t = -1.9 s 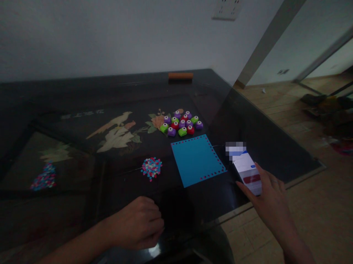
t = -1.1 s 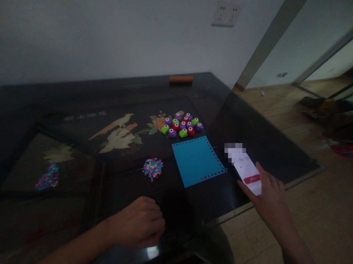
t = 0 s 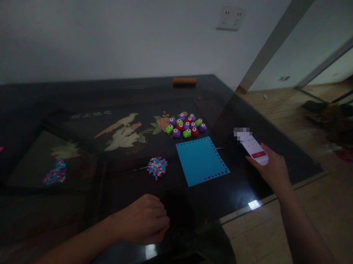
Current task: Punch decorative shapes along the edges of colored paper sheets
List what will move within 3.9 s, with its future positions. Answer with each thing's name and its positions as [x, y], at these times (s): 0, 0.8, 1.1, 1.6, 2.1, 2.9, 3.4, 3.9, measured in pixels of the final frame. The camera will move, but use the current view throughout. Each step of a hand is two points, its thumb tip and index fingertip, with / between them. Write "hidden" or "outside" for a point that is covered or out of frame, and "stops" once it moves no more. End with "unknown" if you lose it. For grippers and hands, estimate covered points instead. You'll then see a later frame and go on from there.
left hand: [166, 224]/[159, 233] [169, 228]/[160, 233] [181, 238]/[178, 231] [198, 203]/[205, 195] [199, 207]/[204, 183] [198, 205]/[204, 183] unknown
right hand: [247, 156]/[261, 143] [224, 152]/[229, 136] [218, 133]/[216, 129] [206, 137]/[205, 136] [203, 140]/[201, 137] [197, 142]/[201, 140] [202, 140]/[204, 139] [214, 160]/[211, 155]

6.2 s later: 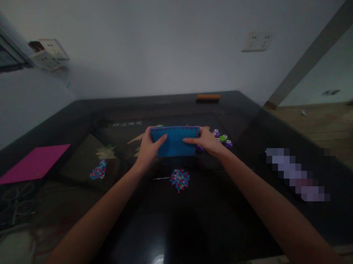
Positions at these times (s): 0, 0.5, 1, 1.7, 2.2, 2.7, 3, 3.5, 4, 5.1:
blue paper sheet with punched edges: [175, 142] [176, 143] [177, 142] [177, 142] [176, 142] [179, 146] [181, 148] [177, 157] [175, 165] [142, 179]
right hand: [182, 141]/[183, 135] [179, 139]/[182, 136] [179, 138]/[183, 135] [180, 139]/[182, 137] [179, 140]/[182, 137] [186, 127]/[192, 135] [188, 128]/[195, 137] [179, 136]/[188, 145] [173, 140]/[186, 152] [173, 140]/[171, 149]

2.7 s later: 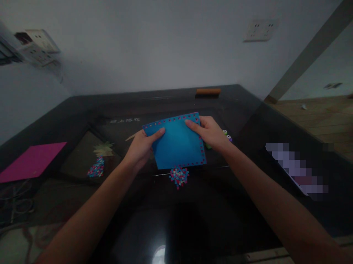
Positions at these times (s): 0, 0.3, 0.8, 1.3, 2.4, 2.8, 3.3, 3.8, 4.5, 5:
blue paper sheet with punched edges: [177, 142] [179, 144] [175, 154] [171, 161] [141, 176] [139, 179] [138, 182] stops
left hand: [166, 129]/[165, 127] [168, 132]/[170, 129] [160, 128]/[165, 122] [168, 132]/[166, 138] [155, 150]/[153, 156] [152, 154]/[152, 157] [152, 156]/[152, 157] stops
right hand: [184, 122]/[191, 131] [187, 123]/[194, 133] [177, 131]/[186, 141] [171, 136]/[184, 148] [171, 136]/[169, 146] [152, 197]/[152, 188] [151, 200]/[151, 201] [151, 201]/[151, 201] [151, 203]/[151, 203] [150, 206]/[151, 198]

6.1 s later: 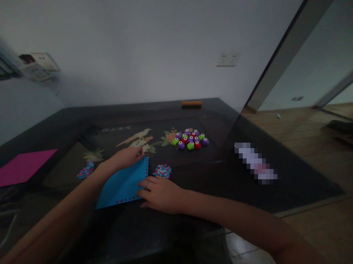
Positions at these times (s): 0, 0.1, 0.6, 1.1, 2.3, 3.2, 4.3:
bunch of small colorful craft punches: [190, 140] [190, 140] [187, 138] [191, 139] [145, 141] [134, 146] [135, 145]
left hand: [142, 155]/[141, 157] [143, 153]/[142, 154] [179, 134]/[181, 133] [189, 138]/[190, 130] [144, 139]/[147, 132] [133, 142]/[135, 135] [146, 137]/[148, 133]
right hand: [140, 207]/[140, 195] [150, 201]/[147, 188] [187, 146]/[190, 130] [185, 149]/[190, 132] [139, 150]/[147, 132] [127, 155]/[134, 134] [173, 161]/[171, 154]

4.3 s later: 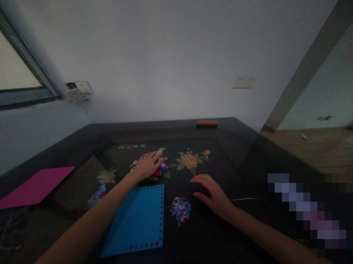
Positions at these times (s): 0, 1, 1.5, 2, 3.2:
left hand: [161, 159]/[163, 154] [184, 236]/[186, 242] unknown
right hand: [194, 194]/[190, 184] [206, 228]/[213, 234] unknown

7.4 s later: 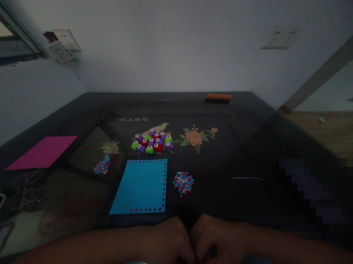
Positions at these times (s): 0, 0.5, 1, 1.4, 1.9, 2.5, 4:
blue paper sheet with punched edges: [142, 186] [142, 186] [142, 186] [144, 184] [144, 184] [143, 185] [156, 168]
left hand: outside [187, 262]/outside [136, 165]/[142, 158] [141, 175]/[143, 159] [140, 175]/[143, 158] [139, 172]/[138, 161] [148, 190]/[154, 176]
right hand: outside outside [164, 167]/[163, 162] [160, 174]/[162, 156] [160, 174]/[162, 159] [160, 174]/[162, 161] [170, 148]/[178, 151]

